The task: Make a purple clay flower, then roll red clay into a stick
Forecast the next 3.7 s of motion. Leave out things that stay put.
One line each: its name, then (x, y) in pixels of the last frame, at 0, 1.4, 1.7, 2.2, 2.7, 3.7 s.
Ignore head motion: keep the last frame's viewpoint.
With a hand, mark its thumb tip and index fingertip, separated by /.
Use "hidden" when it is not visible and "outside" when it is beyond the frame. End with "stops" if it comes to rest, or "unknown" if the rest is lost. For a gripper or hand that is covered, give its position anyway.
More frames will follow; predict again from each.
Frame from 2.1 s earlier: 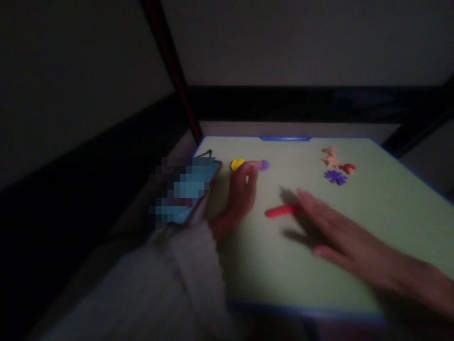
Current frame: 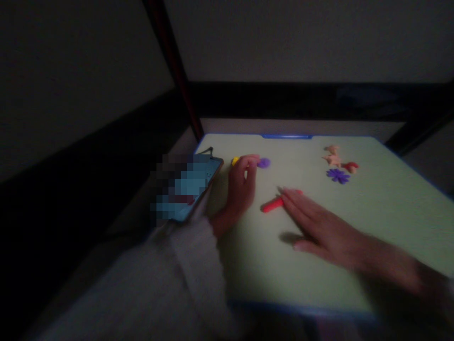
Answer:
red clay stick: (281, 201) (278, 219) (298, 225) (274, 196) hidden hidden
left hand: (254, 160)/(260, 164) (257, 162)/(264, 168) (257, 162)/(265, 166) (274, 175)/(274, 163) (308, 227)/(307, 196) (301, 227)/(303, 195)
right hand: (291, 250)/(281, 201) (266, 236)/(257, 192) (299, 285)/(286, 221) (339, 155)/(309, 157) (334, 156)/(313, 164) (317, 163)/(303, 167)

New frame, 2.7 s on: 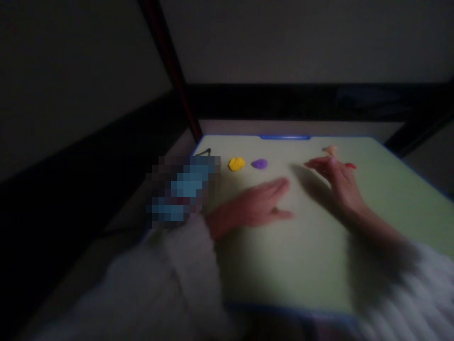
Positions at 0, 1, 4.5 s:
left hand: (304, 229)/(304, 197) (297, 229)/(300, 197) (260, 168)/(259, 161)
right hand: (329, 157)/(309, 165) (313, 165)/(299, 169) (323, 160)/(316, 165)

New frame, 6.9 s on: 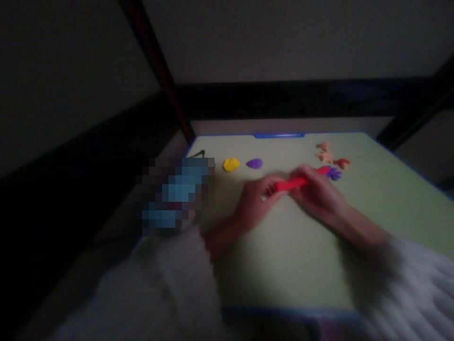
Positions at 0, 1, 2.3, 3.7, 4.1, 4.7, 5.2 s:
red clay stick: (299, 181) (293, 193) (315, 173) (306, 179) (306, 173) (286, 196) (292, 197)
left hand: (286, 194)/(288, 186) (254, 167)/(259, 172) (255, 168)/(261, 174) (256, 172)/(261, 174) stops
right hand: (301, 167)/(300, 177) (273, 225)/(271, 188) (306, 162)/(316, 178) (289, 178)/(308, 188) (306, 164)/(296, 162) (280, 217)/(276, 182) (294, 213)/(286, 182)

